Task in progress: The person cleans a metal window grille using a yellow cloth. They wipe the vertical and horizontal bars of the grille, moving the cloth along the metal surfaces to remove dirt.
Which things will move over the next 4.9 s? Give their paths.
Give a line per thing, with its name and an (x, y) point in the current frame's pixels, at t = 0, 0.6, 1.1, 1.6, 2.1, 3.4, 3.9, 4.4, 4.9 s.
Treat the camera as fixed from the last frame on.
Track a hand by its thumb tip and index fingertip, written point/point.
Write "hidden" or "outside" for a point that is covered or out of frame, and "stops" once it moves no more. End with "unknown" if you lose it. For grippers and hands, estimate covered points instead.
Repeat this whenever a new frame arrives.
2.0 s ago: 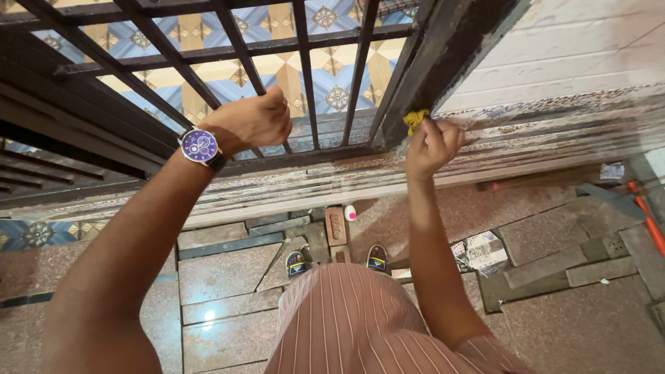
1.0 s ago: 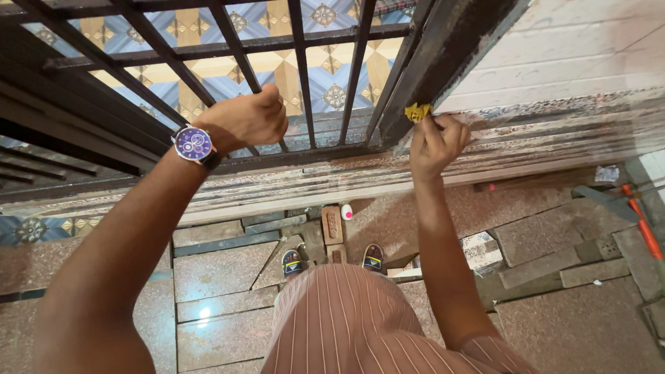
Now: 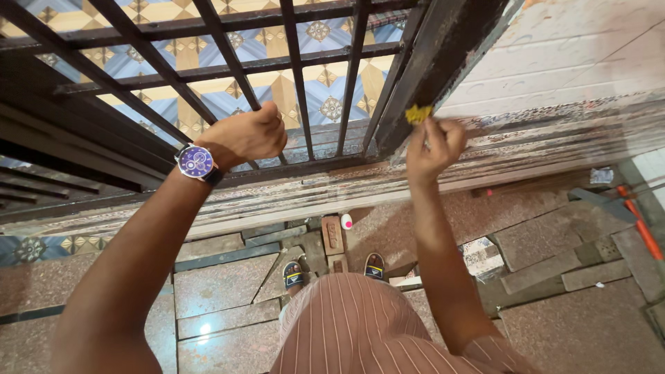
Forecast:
small yellow cloth: (418, 113) (428, 101) (443, 86) (458, 61) (481, 19) outside (443, 26) (436, 26) (398, 108)
left hand: (268, 130)/(257, 126) (276, 132)/(266, 127) (275, 135)/(266, 129) (269, 136)/(262, 134) (265, 137)/(258, 136) (260, 135)/(251, 136) (259, 133)/(255, 133) (251, 131)/(253, 131) (257, 129)/(252, 129)
right hand: (423, 114)/(424, 114) (429, 108)/(435, 102) (440, 95)/(441, 97) (454, 67)/(454, 65) (478, 36)/(478, 32) outside (444, 28)/(440, 24) (434, 30)/(435, 26) (398, 115)/(398, 109)

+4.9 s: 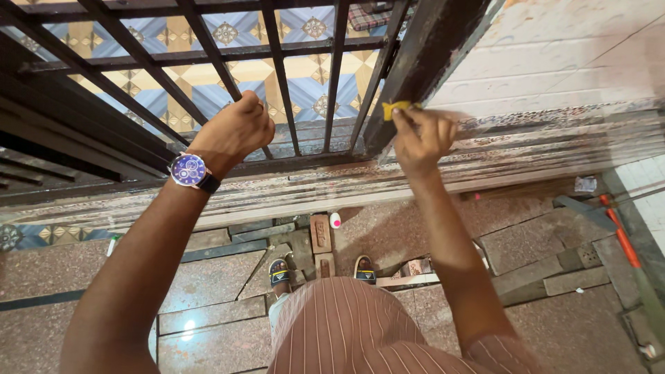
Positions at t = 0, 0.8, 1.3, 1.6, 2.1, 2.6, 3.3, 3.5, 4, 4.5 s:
small yellow cloth: (396, 108) (368, 159) (359, 162) (314, 170) (367, 159) (365, 154) (363, 149) (362, 145) (360, 141) (358, 137)
left hand: (254, 124)/(249, 124) (253, 124)/(245, 126) (247, 125)/(253, 121) (258, 119)/(253, 126) (368, 172)/(363, 163) (363, 154)/(363, 157) (324, 170)/(314, 156) (322, 174)/(312, 156) (317, 189)/(311, 152) (323, 194)/(309, 149)
right hand: (396, 115)/(396, 110) (374, 164)/(371, 159) (361, 165)/(361, 160) (318, 175)/(320, 170) (368, 168)/(368, 163) (376, 173)/(376, 156) (366, 155)/(362, 143) (364, 149)/(363, 138) stops

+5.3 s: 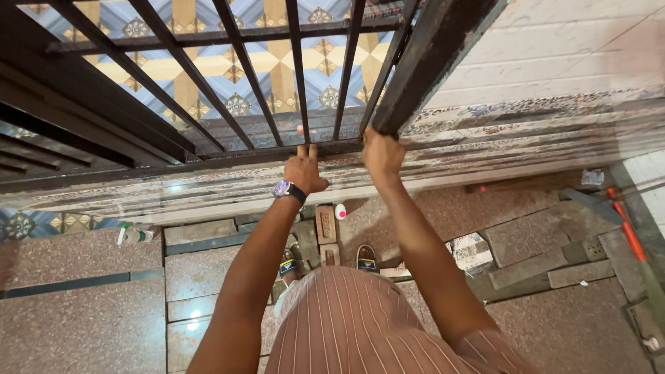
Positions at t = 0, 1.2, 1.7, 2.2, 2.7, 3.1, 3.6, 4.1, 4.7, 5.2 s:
small yellow cloth: hidden (375, 145) (370, 137) (370, 133) (378, 126) (386, 118) (385, 121) (378, 125) (382, 115) (381, 114)
left hand: (324, 183)/(311, 134) (370, 144)/(370, 142) (370, 142)/(368, 134) (376, 140)/(370, 129) (388, 136)/(382, 114) (389, 133)/(381, 111) (388, 132)/(382, 109) (396, 138)/(377, 115) (403, 150)/(378, 105) (398, 150)/(378, 106)
right hand: (370, 137)/(367, 136) (381, 163)/(381, 150) (461, 137)/(466, 122) (449, 96)/(471, 70) (453, 98)/(477, 73) (459, 99)/(484, 74) stops

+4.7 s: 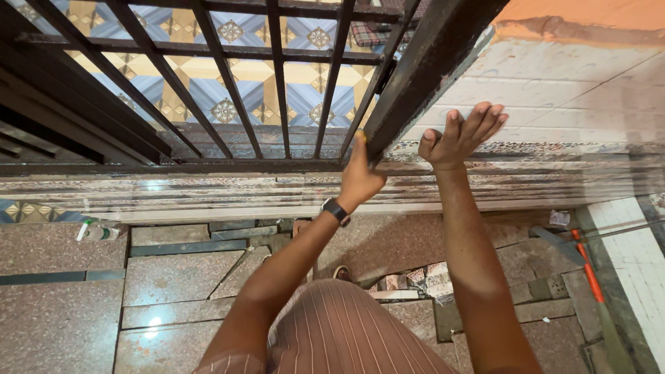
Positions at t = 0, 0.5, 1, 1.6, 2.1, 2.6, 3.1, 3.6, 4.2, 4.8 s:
small yellow cloth: (361, 135) (359, 135) (376, 101) (392, 79) (383, 97) (378, 110) (419, 34) (392, 71) (397, 62) hidden
left hand: (377, 170)/(357, 126) (373, 170)/(357, 127) (389, 159)/(371, 99) (405, 143)/(383, 76) (406, 151)/(375, 93) (406, 144)/(372, 96) (455, 106)/(408, 33) (425, 127)/(388, 63) (423, 128)/(391, 54) (476, 62)/outside
right hand: (433, 129)/(456, 109) (433, 127)/(456, 108) (431, 129)/(454, 109) (432, 130)/(457, 111) (430, 131)/(454, 110) (431, 131)/(456, 110) (422, 117)/(460, 108) (428, 128)/(453, 108) (424, 129)/(451, 110) (420, 117)/(461, 106)

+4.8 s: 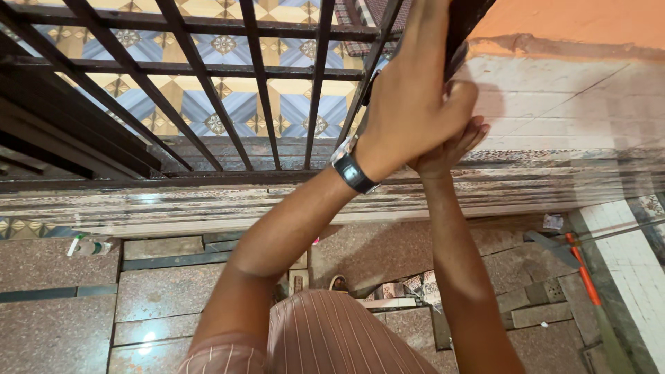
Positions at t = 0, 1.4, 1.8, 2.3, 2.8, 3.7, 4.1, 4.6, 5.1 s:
small yellow cloth: hidden (347, 156) (346, 162) (346, 189) (341, 194) (344, 172) (345, 163) stops
left hand: (460, 81)/outside (359, 187)/(343, 153) (351, 177)/(347, 162) (343, 192)/(339, 189) (337, 197)/(340, 198) (300, 168)/(278, 137) (308, 149)/(307, 136) (306, 149)/(309, 139) (305, 149)/(309, 141)
right hand: (411, 129)/(450, 118) (427, 144)/(449, 126) (427, 146)/(449, 128) (402, 156)/(437, 138) (344, 203)/(346, 188) (351, 171)/(346, 165) (347, 168)/(347, 153) stops

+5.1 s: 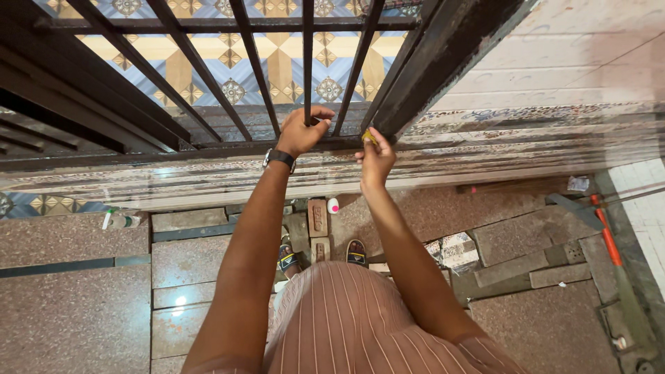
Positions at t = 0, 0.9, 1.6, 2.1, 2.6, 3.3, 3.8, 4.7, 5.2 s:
small yellow cloth: (369, 136) (370, 132) hidden hidden (366, 133) hidden hidden (370, 130) (377, 114)
right hand: (366, 140)/(369, 129) (369, 134)/(372, 120) (371, 129)/(371, 119) (368, 132)/(369, 127) (370, 136)/(370, 124) (371, 128)/(371, 121) (376, 123)/(376, 113) (369, 130)/(373, 119) (375, 121)/(377, 109)

